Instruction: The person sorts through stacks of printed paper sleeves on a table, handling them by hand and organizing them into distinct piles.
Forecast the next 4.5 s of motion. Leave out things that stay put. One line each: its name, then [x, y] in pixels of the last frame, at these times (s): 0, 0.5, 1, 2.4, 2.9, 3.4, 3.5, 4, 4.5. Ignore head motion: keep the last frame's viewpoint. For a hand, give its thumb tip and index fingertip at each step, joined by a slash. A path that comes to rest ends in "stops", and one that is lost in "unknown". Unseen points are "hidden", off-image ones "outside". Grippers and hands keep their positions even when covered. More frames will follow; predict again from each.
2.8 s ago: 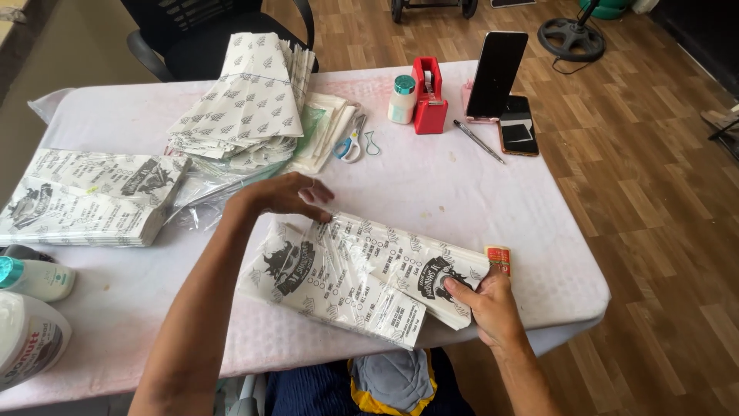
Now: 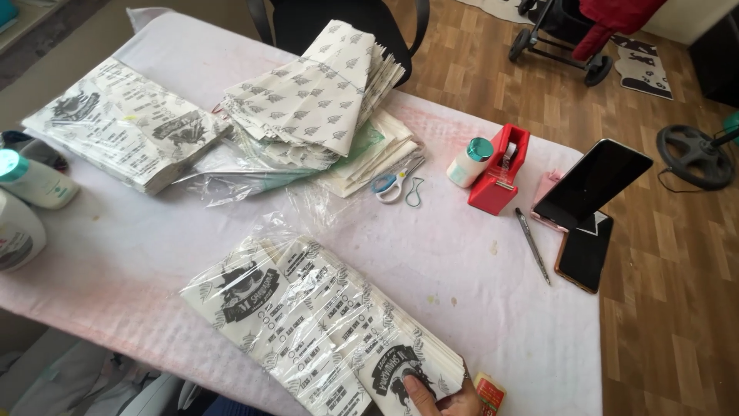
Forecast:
stack of printed paper sleeves in clear plastic bag: [323, 329] [320, 332] [324, 332] [309, 337] [295, 328] [297, 330] [295, 335] [293, 304] [334, 303]
right hand: [408, 375]/[431, 349] [405, 377]/[429, 349] [408, 376]/[435, 356] [408, 376]/[409, 380] [379, 350]/[384, 334] [380, 359]/[395, 339] [372, 358]/[384, 333] [394, 389]/[420, 310] [403, 384]/[407, 244]

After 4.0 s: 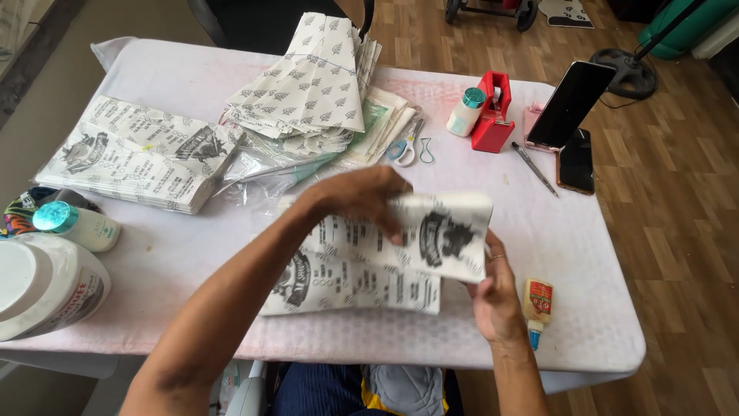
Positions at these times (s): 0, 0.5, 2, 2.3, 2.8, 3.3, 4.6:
stack of printed paper sleeves in clear plastic bag: [375, 254] [444, 216] [438, 227] [442, 213] [381, 208] [374, 244] [396, 254]
left hand: [397, 246]/[403, 217] [406, 230]/[406, 186] [481, 224]/[482, 126] [465, 179]/[446, 151] [353, 162]/[330, 172] [312, 207]/[306, 222] [327, 222]/[320, 225]
right hand: [490, 282]/[478, 231] [519, 253]/[492, 151] [458, 253]/[527, 140] [521, 217]/[620, 126] [441, 258]/[451, 244] [438, 277]/[447, 248] [437, 261]/[456, 240]

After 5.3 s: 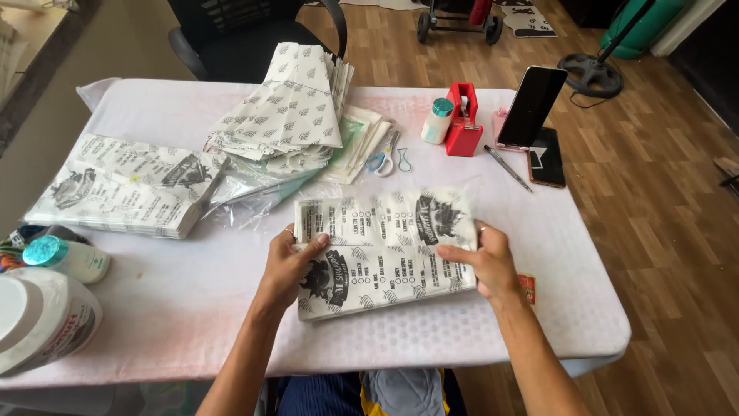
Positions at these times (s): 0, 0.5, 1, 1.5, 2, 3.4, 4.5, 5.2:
stack of printed paper sleeves in clear plastic bag: [385, 252] [381, 254] [380, 254] [391, 256] [399, 259] [393, 243] [437, 240] [446, 230]
left hand: [333, 237]/[326, 236] [315, 219]/[304, 236] [305, 210]/[304, 227] [317, 183]/[314, 207] [327, 208]/[334, 216] [362, 318]/[368, 290] [389, 201]/[325, 193] [446, 210]/[437, 159]
right hand: [429, 254]/[444, 226] [420, 239]/[438, 236] [437, 239]/[464, 222] [435, 237]/[465, 219] [375, 304]/[418, 247] [440, 321]/[432, 299] [508, 174]/[497, 150] [474, 223]/[485, 156]

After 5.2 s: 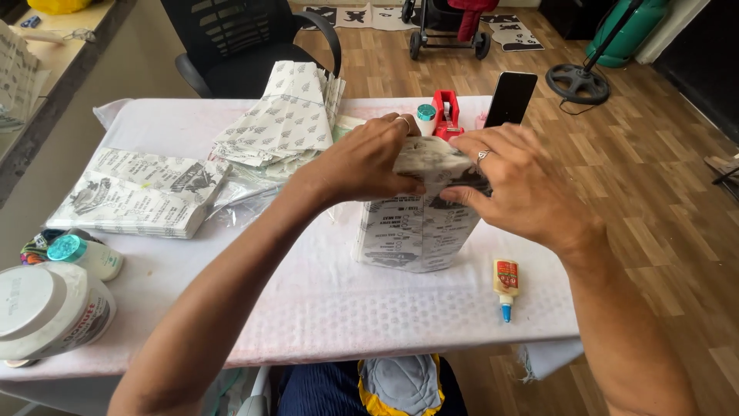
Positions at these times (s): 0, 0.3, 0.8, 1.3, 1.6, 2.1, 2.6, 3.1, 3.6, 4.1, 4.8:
left hand: [420, 191]/[411, 148] [425, 195]/[441, 106] [419, 196]/[431, 76] [420, 206]/[403, 134] [430, 208]/[408, 142] [424, 199]/[404, 140] [433, 202]/[403, 144] [435, 202]/[406, 132] stops
right hand: [444, 200]/[450, 141] [422, 217]/[442, 131] [412, 216]/[413, 156] [410, 174]/[411, 162] [418, 158]/[421, 164] [412, 199]/[416, 170] [414, 192]/[413, 167] [423, 186]/[416, 159] stops

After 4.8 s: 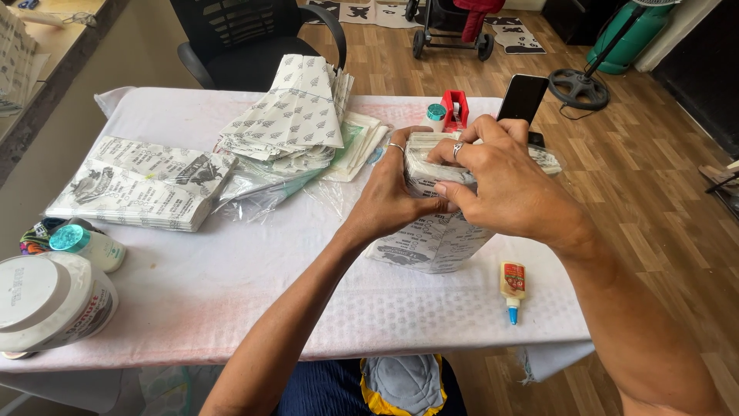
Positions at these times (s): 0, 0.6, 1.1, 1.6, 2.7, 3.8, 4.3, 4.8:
stack of printed paper sleeves in clear plastic bag: [439, 213] [440, 212] [440, 214] [437, 216] [439, 134] [399, 253] [399, 249] [402, 245]
left hand: [458, 202]/[431, 135] [452, 202]/[426, 136] [456, 204]/[428, 141] [460, 199]/[419, 155] [404, 131]/[364, 124] [355, 251]/[321, 246] [360, 255]/[329, 236] [354, 248]/[336, 236]
right hand: [440, 192]/[431, 160] [425, 208]/[444, 121] [416, 211]/[429, 114] [417, 228]/[427, 115] [564, 244]/[488, 245] [451, 233]/[457, 230] [474, 218]/[467, 217] [473, 193]/[474, 194]

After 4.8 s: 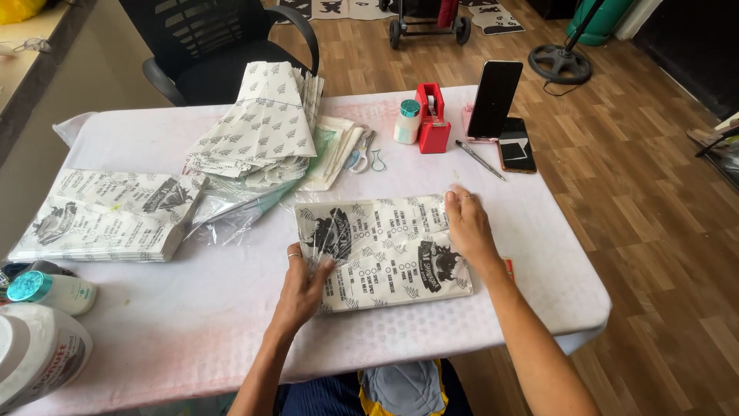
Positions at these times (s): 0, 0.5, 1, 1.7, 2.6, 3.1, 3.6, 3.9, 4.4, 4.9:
stack of printed paper sleeves in clear plastic bag: [383, 252] [372, 254] [376, 250] [380, 253] [370, 322] [379, 270] [377, 265] [372, 272] [373, 269] [377, 264]
left hand: [332, 262]/[314, 250] [325, 259]/[296, 244] [373, 248]/[348, 209] [324, 239]/[340, 224] [316, 385]/[332, 359] [343, 271]/[319, 211] [390, 283]/[353, 213] [344, 273]/[339, 213] [355, 265]/[338, 199] [412, 276]/[365, 220]
right hand: [451, 191]/[454, 191] [409, 259]/[416, 224] [400, 231]/[400, 202] [327, 329]/[317, 280] [449, 364]/[426, 337] [428, 260]/[418, 196] [396, 290]/[404, 212] [383, 276]/[388, 225] [449, 245]/[459, 238] [424, 272]/[423, 240]

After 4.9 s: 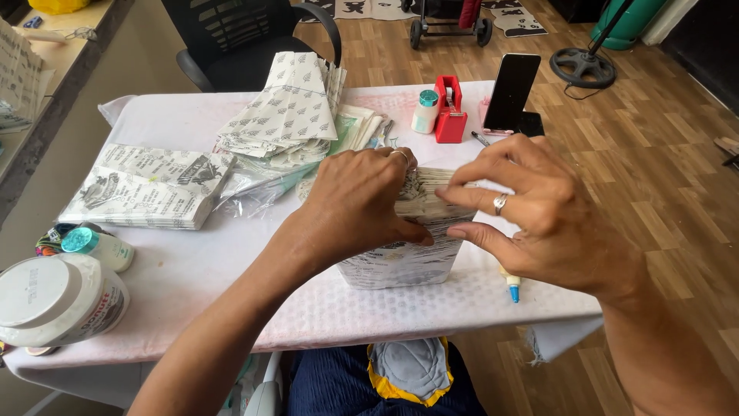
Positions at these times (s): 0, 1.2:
left hand: [430, 243]/[389, 188] [419, 219]/[418, 197]
right hand: [443, 229]/[444, 197] [458, 222]/[462, 211]

